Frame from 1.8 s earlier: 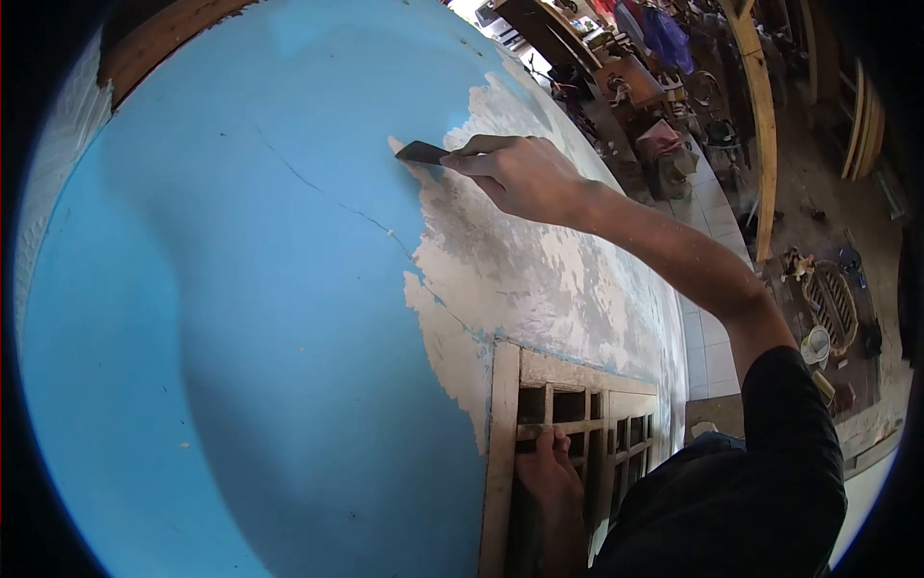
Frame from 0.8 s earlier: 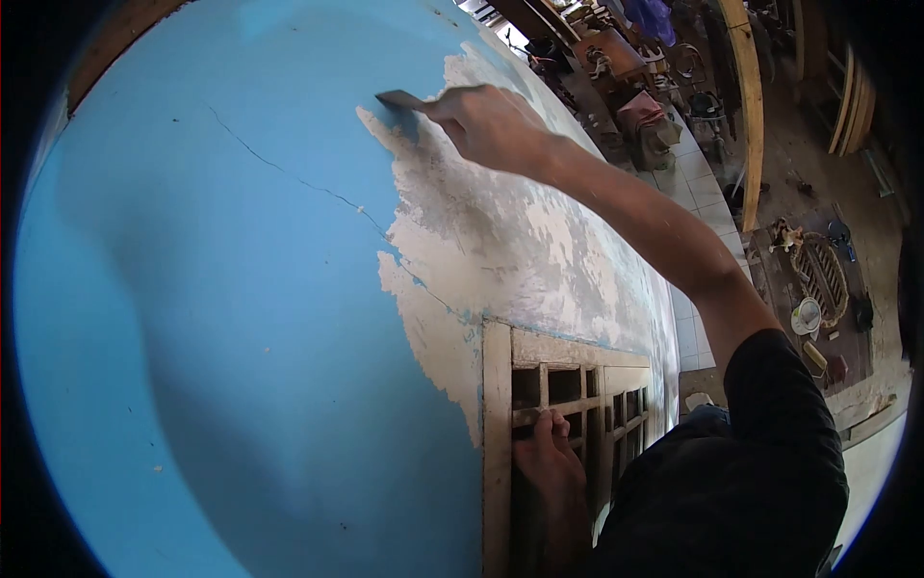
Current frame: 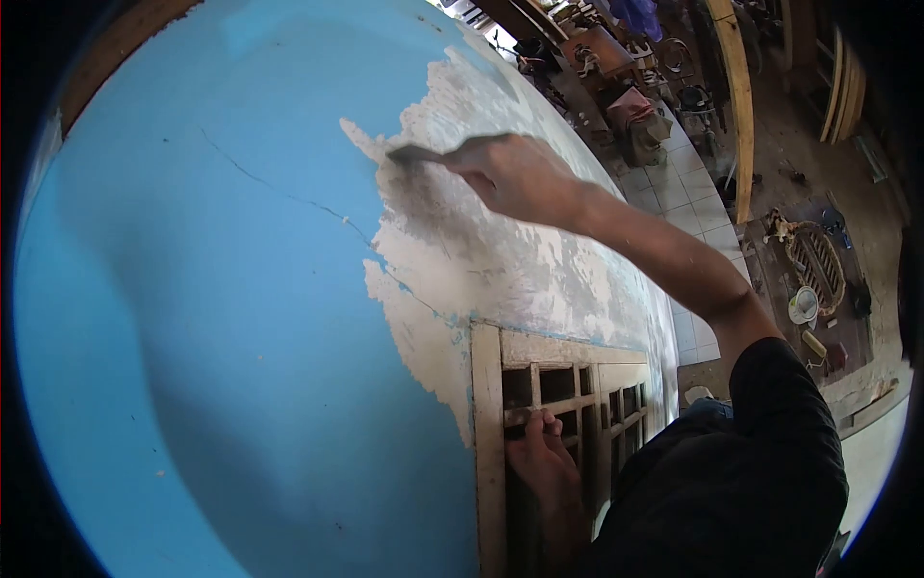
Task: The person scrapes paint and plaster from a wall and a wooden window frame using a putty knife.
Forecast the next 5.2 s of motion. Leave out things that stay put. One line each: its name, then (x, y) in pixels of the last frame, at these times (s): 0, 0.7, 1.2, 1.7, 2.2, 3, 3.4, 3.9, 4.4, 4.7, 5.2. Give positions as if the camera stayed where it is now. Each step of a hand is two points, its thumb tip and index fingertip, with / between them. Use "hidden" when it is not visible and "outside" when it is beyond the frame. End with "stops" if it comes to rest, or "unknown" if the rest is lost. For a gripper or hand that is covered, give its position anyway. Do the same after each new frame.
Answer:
metal putty knife: (424, 155) (412, 114) (435, 151) (417, 117) (421, 110) (421, 112) (416, 105) (407, 90) (404, 95) (405, 93) (427, 117)
right hand: (467, 168)/(444, 164) (447, 127)/(433, 126) (470, 166)/(452, 160) (452, 129)/(431, 132) (452, 120)/(441, 124) (450, 122)/(439, 122) (447, 115)/(429, 116) (441, 101)/(426, 101) (434, 101)/(421, 99) (440, 101)/(431, 101) (457, 128)/(446, 133)

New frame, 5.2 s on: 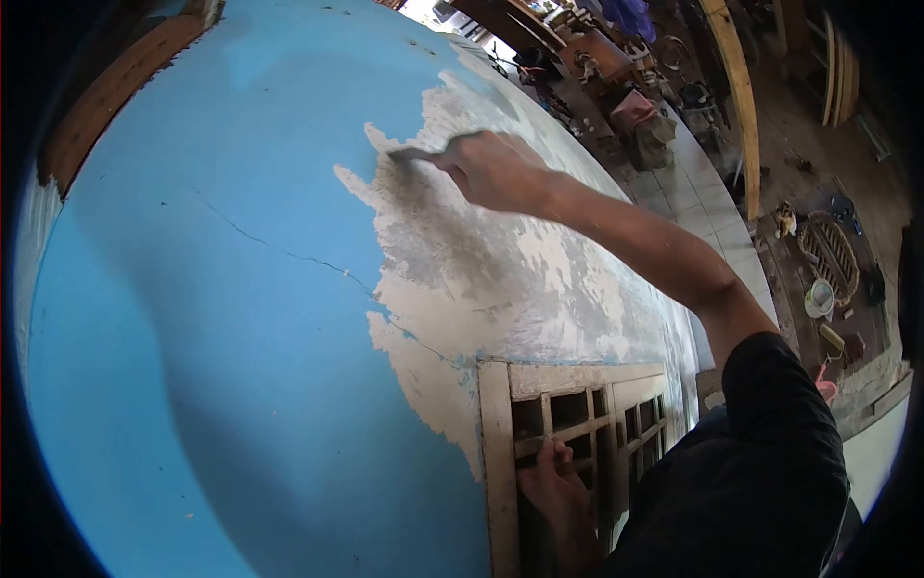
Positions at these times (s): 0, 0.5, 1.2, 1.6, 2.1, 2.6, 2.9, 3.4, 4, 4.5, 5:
metal putty knife: (422, 155) (411, 125) (403, 128) (409, 146) (401, 120) (428, 155) (429, 153) (413, 130) (405, 121) (400, 123) (434, 143)
right hand: (453, 165)/(442, 169) (440, 135)/(430, 137) (436, 135)/(423, 139) (438, 152)/(421, 152) (437, 133)/(419, 136) (455, 165)/(442, 164) (461, 162)/(448, 166) (439, 142)/(431, 140) (431, 131)/(420, 127) (430, 131)/(422, 135) (458, 153)/(452, 156)

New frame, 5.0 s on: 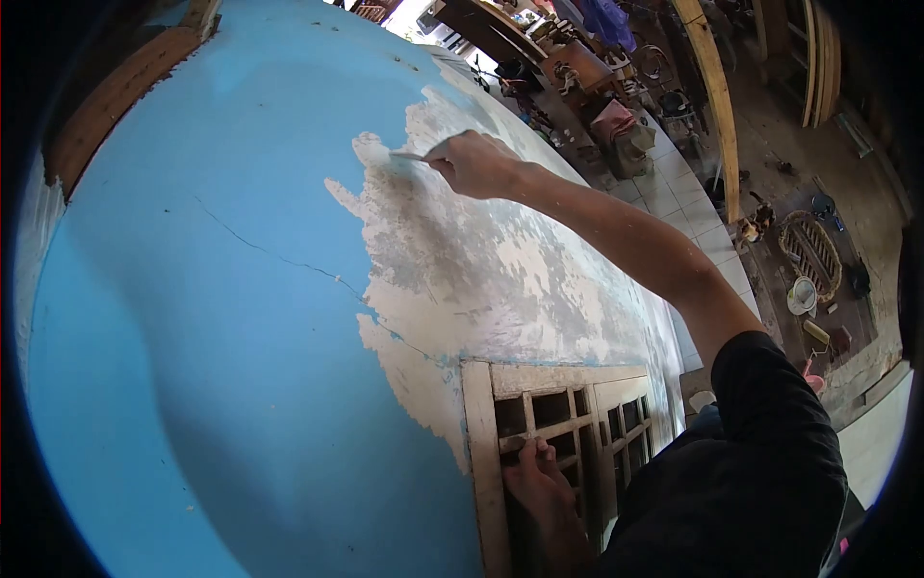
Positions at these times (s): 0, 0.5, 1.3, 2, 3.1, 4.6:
metal putty knife: (417, 158) (423, 147) (429, 140) (423, 139) (416, 145) (399, 140)
right hand: (439, 167)/(434, 170) (444, 157)/(433, 157) (450, 149)/(439, 150) (445, 146)/(435, 148) (440, 156)/(431, 156) (426, 144)/(414, 147)

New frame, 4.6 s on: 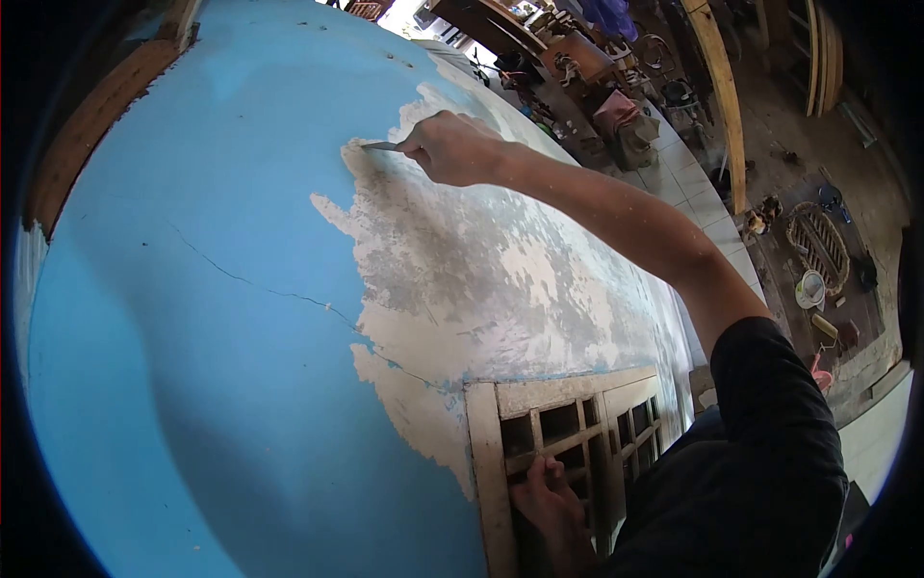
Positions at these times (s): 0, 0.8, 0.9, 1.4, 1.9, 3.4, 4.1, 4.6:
metal putty knife: (391, 146) (404, 136) (412, 150) (400, 127) (399, 142) (407, 140) (414, 125) (417, 127)
right hand: (421, 149)/(408, 152) (436, 147)/(427, 154) (437, 152)/(427, 160) (426, 136)/(412, 138) (421, 144)/(410, 142) (436, 145)/(420, 150) (437, 129)/(424, 130) (438, 129)/(426, 127)

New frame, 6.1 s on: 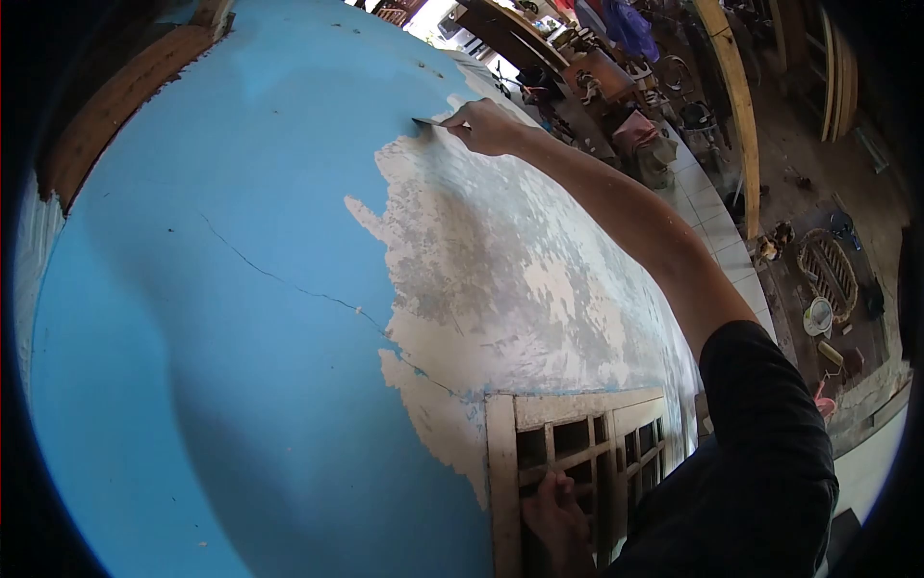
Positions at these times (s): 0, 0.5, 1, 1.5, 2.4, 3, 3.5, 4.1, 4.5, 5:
metal putty knife: (435, 123) (440, 144) (430, 135) (461, 158) (563, 377) (478, 479) (439, 442) (427, 428) (435, 434) (406, 403)
right hand: (456, 131)/(449, 129) (463, 147)/(449, 148) (457, 144)/(445, 147) (479, 171)/(472, 169) (592, 418)/(574, 379) (522, 497)/(495, 487) (496, 470)/(470, 455) (480, 451)/(458, 437) (479, 450)/(455, 437) (463, 429)/(430, 413)

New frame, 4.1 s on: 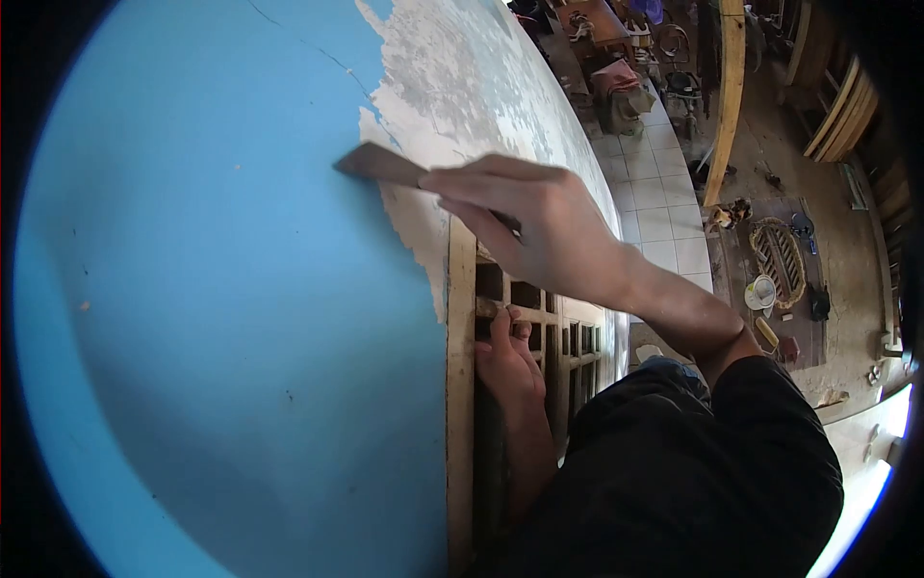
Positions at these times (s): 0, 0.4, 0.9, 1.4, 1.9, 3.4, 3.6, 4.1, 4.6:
metal putty knife: (403, 172) (409, 185) (388, 134) (381, 122) (381, 127) (380, 106) (389, 126) (397, 126) (385, 107)
right hand: (458, 211)/(436, 187) (455, 213)/(432, 189) (445, 177)/(411, 151) (435, 161)/(415, 140) (437, 170)/(404, 143) (448, 160)/(410, 127) (452, 169)/(416, 137) (456, 173)/(422, 142) (448, 164)/(415, 131)

